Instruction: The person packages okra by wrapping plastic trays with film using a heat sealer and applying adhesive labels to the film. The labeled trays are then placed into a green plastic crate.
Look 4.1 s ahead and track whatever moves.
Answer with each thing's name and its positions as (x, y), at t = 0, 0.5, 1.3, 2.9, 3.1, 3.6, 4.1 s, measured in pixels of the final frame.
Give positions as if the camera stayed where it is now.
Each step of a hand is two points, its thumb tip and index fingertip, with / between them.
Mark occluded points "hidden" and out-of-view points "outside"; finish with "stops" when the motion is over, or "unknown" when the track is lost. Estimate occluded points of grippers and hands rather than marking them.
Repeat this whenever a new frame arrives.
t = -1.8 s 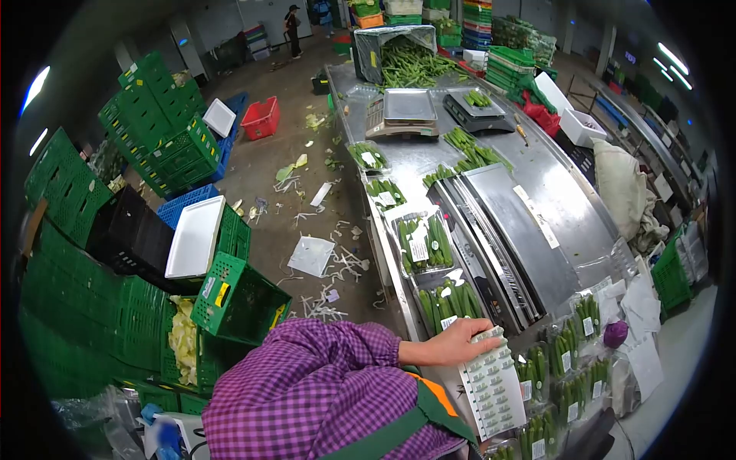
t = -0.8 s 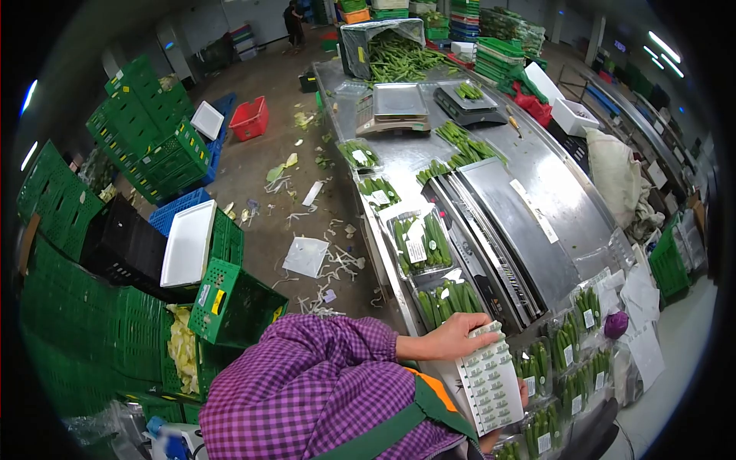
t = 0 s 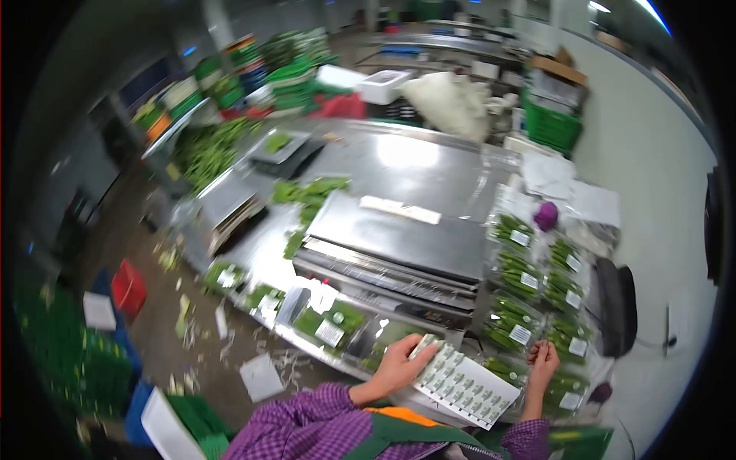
white sheet of sticker labels: (465, 383) (481, 404) outside hidden hidden hidden hidden
left hand: (441, 352)/(436, 354) (459, 367)/(457, 367) outside outside outside outside (350, 440)/(353, 430)
right hand: (546, 346)/(537, 352) (534, 419)/(521, 425) outside outside outside (431, 437)/(433, 435) (461, 419)/(465, 415)

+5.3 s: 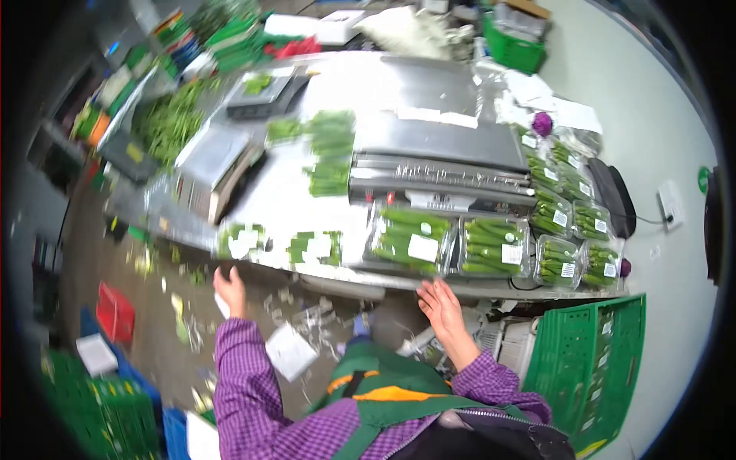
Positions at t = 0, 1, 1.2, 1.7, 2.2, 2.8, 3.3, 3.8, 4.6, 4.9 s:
wrapped, labeled okra tray: (243, 240) (243, 239) (224, 233) (305, 248) (306, 249) (254, 244) (276, 228) (396, 250) (495, 174) (549, 156)
wrapped, labeled okra tray: (315, 247) (315, 247) (315, 247) (303, 252) (290, 256) (276, 230) (305, 198) (412, 224) (528, 164) (601, 151)
wrapped, labeled okra tray: (412, 239) (408, 244) (434, 260) (497, 242) (498, 243) (507, 253) (571, 150) (539, 133) (579, 153) (603, 148)
wrapped, labeled okra tray: (495, 246) (495, 246) (495, 246) (486, 249) (476, 253) (483, 256) (567, 148) (541, 136) (562, 135) (562, 135)
left hand: (233, 268)/(217, 267) (219, 222)/(230, 228) (203, 226)/(216, 228) (274, 227)/(287, 235) (279, 229)/(290, 235) (225, 246)/(235, 239) (293, 264)/(259, 239) (443, 247)/(402, 226) (523, 138)/(518, 145) (550, 126)/(542, 135)
right hand: (437, 286)/(435, 279) (434, 272)/(423, 271) (472, 287)/(460, 282) (524, 263)/(514, 269) (531, 260)/(525, 262) (539, 279)/(531, 273) (593, 173)/(587, 171) (553, 144)/(550, 146) (587, 157)/(591, 158) (585, 150)/(572, 149)

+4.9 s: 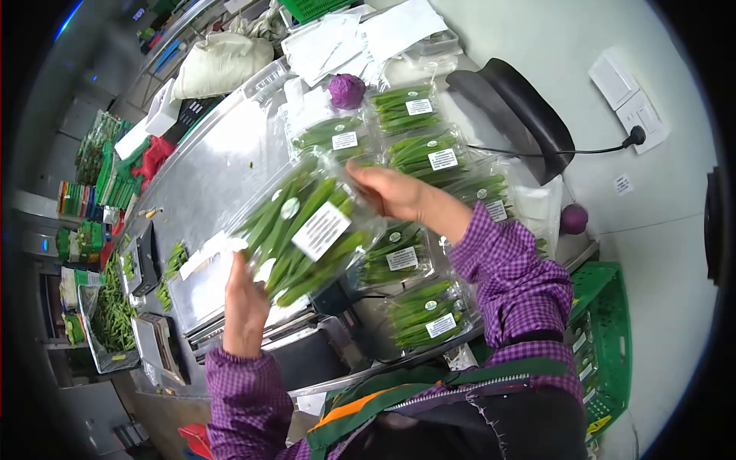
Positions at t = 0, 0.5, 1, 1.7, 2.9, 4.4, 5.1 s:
wrapped, labeled okra tray: (301, 230) (339, 153) (339, 137) (273, 186) hidden hidden hidden
wrapped, labeled okra tray: (316, 236) (393, 92) (361, 101) (115, 412) hidden hidden hidden
clear unlabeled okra tray: (177, 258) (177, 258) (177, 258) (177, 258) (176, 266) (204, 293) (211, 287)
left hand: (232, 250)/(253, 239) (278, 147)/(289, 140) (303, 125)/(290, 117) outside (168, 300)/(166, 296) (186, 295)/(182, 285) (198, 307)/(195, 292)
right hand: (347, 176)/(332, 183) (416, 104)/(411, 104) (433, 104)/(441, 88) (300, 183)/(299, 174) (180, 267)/(184, 269) (207, 291)/(203, 286) (235, 276)/(229, 254)

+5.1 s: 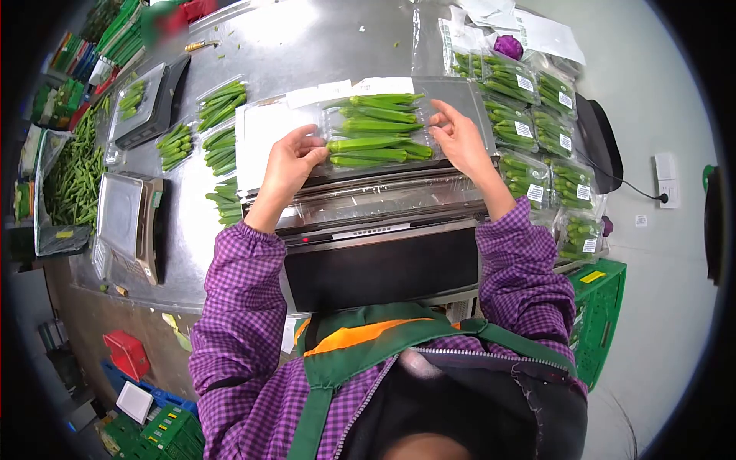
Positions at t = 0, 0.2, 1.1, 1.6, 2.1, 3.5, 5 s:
clear unlabeled okra tray: (377, 130) (385, 129) (385, 129) (386, 126) (400, 262) (415, 362) (225, 292)
clear plastic wrapping film: (374, 202) (374, 202) (392, 167) (382, 168) (395, 234) (381, 195) (381, 195)
left hand: (324, 151)/(315, 130) (328, 157)/(320, 136) (257, 188)/(242, 210) (331, 99)/(338, 112) (346, 243)/(360, 254) (359, 372)/(369, 354) (202, 221)/(200, 215)
right hand: (434, 131)/(433, 105) (445, 137)/(445, 114) (542, 129)/(528, 114) (436, 91)/(431, 92) (451, 240)/(442, 249) (424, 326)/(385, 336) (247, 305)/(241, 296)

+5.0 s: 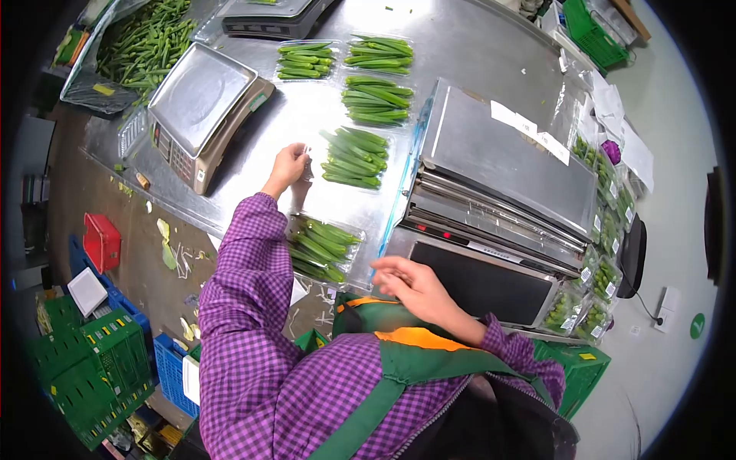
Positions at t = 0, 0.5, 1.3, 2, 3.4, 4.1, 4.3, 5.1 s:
clear unlabeled okra tray: (354, 158) (299, 168) (552, 184) (564, 193) (511, 289) (470, 309) (452, 311) (461, 323)
clear plastic wrapping film: (489, 219) (489, 219) (489, 219) (504, 227) (504, 263) (519, 230) stops
left hand: (308, 155)/(305, 147) (255, 171)/(254, 166) (517, 175)/(513, 156) (491, 232)/(483, 199) (492, 262)/(485, 272) (444, 315)/(432, 311) (416, 301)/(417, 311) (401, 297)/(402, 309)
right hand: (385, 280)/(374, 266) (335, 189)/(342, 167) (574, 211)/(576, 199) (585, 255)/(582, 252) (548, 285)/(533, 283) (535, 299)/(533, 295) (559, 305)/(553, 302) (510, 339)/(500, 342)

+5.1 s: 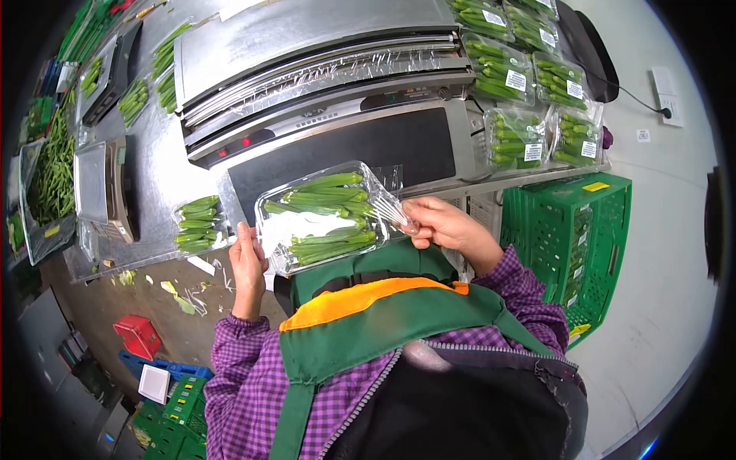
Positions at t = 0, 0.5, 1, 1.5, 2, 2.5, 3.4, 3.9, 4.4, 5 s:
clear unlabeled okra tray: (322, 217) (325, 214) (357, 226) (368, 232) (377, 232) (193, 210) (152, 239) stops
clear unlabeled okra tray: (168, 92) (168, 92) (168, 92) (168, 92) (168, 92) (168, 92) (168, 92) (169, 97) (130, 147) (271, 23)
left hand: (240, 225)/(258, 236) (243, 225)/(256, 244) (264, 224)/(274, 237) (349, 236)/(356, 240) (298, 229)/(317, 238) (141, 245)/(163, 231) (128, 196)/(122, 193) (161, 122)/(161, 119) (129, 184)/(131, 178) (219, 64)/(216, 53)
right hand: (404, 206)/(394, 216) (402, 167)/(396, 168) (458, 188)/(451, 196) (394, 239)/(370, 227) (393, 158)/(336, 160) (364, 140)/(331, 159) (228, 172)/(228, 185) (134, 145)/(141, 142) (151, 100)/(164, 96) (340, 2)/outside

